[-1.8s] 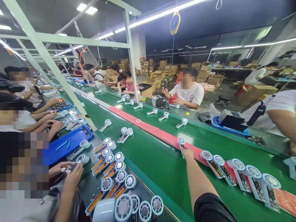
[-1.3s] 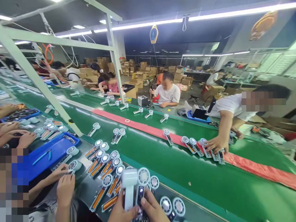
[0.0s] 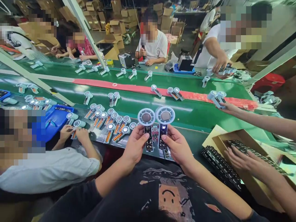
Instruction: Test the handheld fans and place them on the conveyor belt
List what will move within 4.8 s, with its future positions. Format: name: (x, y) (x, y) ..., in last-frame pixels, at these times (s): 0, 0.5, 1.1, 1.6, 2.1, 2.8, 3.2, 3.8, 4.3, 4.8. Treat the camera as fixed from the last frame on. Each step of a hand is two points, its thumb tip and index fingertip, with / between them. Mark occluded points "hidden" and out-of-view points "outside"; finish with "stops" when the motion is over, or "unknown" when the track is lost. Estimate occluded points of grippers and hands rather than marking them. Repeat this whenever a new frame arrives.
light blue handheld fan: (147, 126) (146, 132) (128, 126) (125, 123) (129, 121) (128, 121) (129, 122) (127, 122) (124, 122) (121, 123)
light blue handheld fan: (164, 125) (164, 129) (144, 125) (140, 125) (138, 123) (137, 124) (137, 125) (137, 124) (133, 125) (129, 126)
left hand: (151, 133)/(147, 126) (150, 139)/(144, 132) (128, 135)/(126, 128) (122, 130)/(124, 124) (126, 133)/(129, 122) (124, 133)/(129, 122) (125, 133)/(129, 122) (123, 133)/(128, 122) (120, 134)/(125, 123) (117, 135)/(122, 123)
right hand: (161, 135)/(159, 123) (161, 141)/(158, 128) (138, 137)/(141, 126) (132, 135)/(137, 124) (129, 132)/(136, 124) (127, 133)/(134, 125) (127, 134)/(135, 126) (127, 134)/(135, 125) (123, 135)/(131, 126) (119, 136)/(128, 127)

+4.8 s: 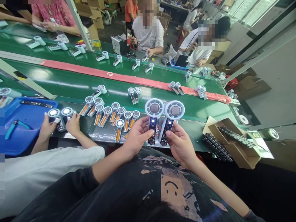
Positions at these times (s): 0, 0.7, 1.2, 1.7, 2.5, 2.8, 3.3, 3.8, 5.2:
light blue handheld fan: (154, 117) (154, 119) (157, 119) (159, 119) (157, 119) (162, 117) (164, 117) (170, 116) hidden
light blue handheld fan: (172, 120) (173, 121) (176, 120) (178, 120) (174, 119) (178, 119) (180, 118) (188, 116) (179, 137)
left hand: (155, 130)/(151, 118) (155, 132)/(151, 120) (158, 133)/(153, 119) (162, 132)/(156, 120) (160, 128)/(155, 118) (162, 128)/(158, 118) (166, 127)/(162, 118) (174, 125)/(166, 117) unknown
right hand: (165, 131)/(165, 120) (166, 131)/(165, 122) (170, 132)/(170, 121) (171, 132)/(171, 122) (168, 128)/(168, 120) (176, 128)/(171, 120) (176, 128)/(174, 119) (185, 124)/(180, 117) (178, 144)/(177, 143)

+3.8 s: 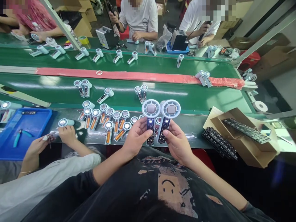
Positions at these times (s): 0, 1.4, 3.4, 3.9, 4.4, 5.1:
light blue handheld fan: (150, 118) hidden hidden hidden (96, 104) (154, 117)
light blue handheld fan: (168, 118) (173, 135) hidden hidden (277, 106) (177, 114)
right hand: (162, 129)/(161, 119) (171, 143)/(171, 141) unknown

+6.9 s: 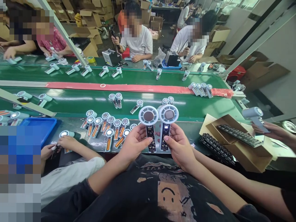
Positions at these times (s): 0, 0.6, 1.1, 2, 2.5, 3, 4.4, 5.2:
light blue handheld fan: (149, 125) (152, 124) (151, 125) (139, 114) (156, 87) stops
light blue handheld fan: (167, 123) (169, 126) (169, 128) (152, 113) (161, 88) stops
pair of light blue handheld fans: (168, 101) (168, 101) (168, 101) (168, 101) (168, 101) (168, 101) (180, 121) (183, 124)
light blue handheld fan: (138, 105) (138, 105) (138, 105) (138, 105) (138, 105) (138, 105) (144, 108) (110, 125)
light blue handheld fan: (112, 99) (112, 99) (112, 99) (112, 99) (112, 99) (112, 99) (112, 99) (135, 101)
light blue handheld fan: (119, 99) (119, 99) (119, 99) (119, 99) (119, 99) (119, 99) (119, 99) (141, 99)
left hand: (154, 138)/(149, 125) (156, 138)/(154, 125) (156, 138)/(155, 127) (151, 126)/(144, 117) unknown
right hand: (163, 136)/(166, 123) (165, 139)/(170, 126) (164, 140)/(170, 128) (149, 127)/(152, 120) (159, 93)/(161, 93) (173, 99)/(180, 93) (182, 135)/(190, 128) (136, 107)/(139, 105)

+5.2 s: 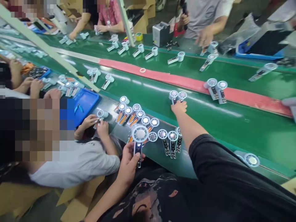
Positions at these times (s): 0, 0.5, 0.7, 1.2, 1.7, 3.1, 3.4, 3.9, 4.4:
light blue handheld fan: (139, 142) (144, 129) (151, 127) (157, 132) (152, 134) (171, 142) (179, 151) (186, 156) (195, 164)
light blue handheld fan: (173, 97) (185, 139) (183, 161) (186, 164) (192, 162) (238, 193) hidden hidden hidden
light blue handheld fan: (182, 97) (198, 141) (196, 165) (198, 169) (204, 167) (198, 160) (198, 160) (198, 160) hidden
left hand: (139, 152)/(135, 145) (143, 142)/(144, 135) (150, 140)/(150, 135) (154, 145)/(153, 138) (150, 147)/(149, 137) (171, 161)/(171, 146) (176, 174)/(176, 152) (188, 183)/(185, 158) (202, 194)/(193, 164)
right hand: (171, 104)/(176, 103) (181, 149)/(185, 144) (178, 171)/(181, 166) (179, 170)/(182, 166) (183, 165)/(187, 162) (207, 169)/(208, 163) (199, 194)/(202, 172) (208, 197)/(210, 173) (226, 209)/(223, 182)

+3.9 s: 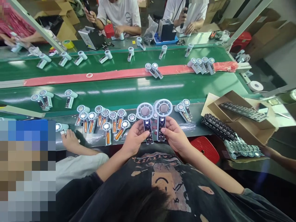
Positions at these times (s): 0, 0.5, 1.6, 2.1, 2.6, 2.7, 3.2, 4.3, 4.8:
light blue handheld fan: (146, 119) (154, 121) (148, 121) (143, 121) (138, 120) stops
light blue handheld fan: (162, 116) (171, 116) (164, 117) (158, 117) (152, 118) stops
left hand: (150, 131)/(147, 121) (160, 132)/(153, 122) (153, 133)/(147, 123) (147, 133)/(144, 123) (140, 133)/(139, 123) (140, 133)/(139, 123) (139, 133)/(138, 122) (141, 133)/(139, 122) (144, 134)/(141, 122)
right hand: (160, 129)/(161, 119) (170, 128)/(169, 119) (164, 130)/(164, 120) (156, 130)/(158, 120) (150, 130)/(153, 121) (149, 130)/(152, 121) (147, 131)/(151, 121) (147, 131)/(151, 122) (150, 131)/(152, 122)

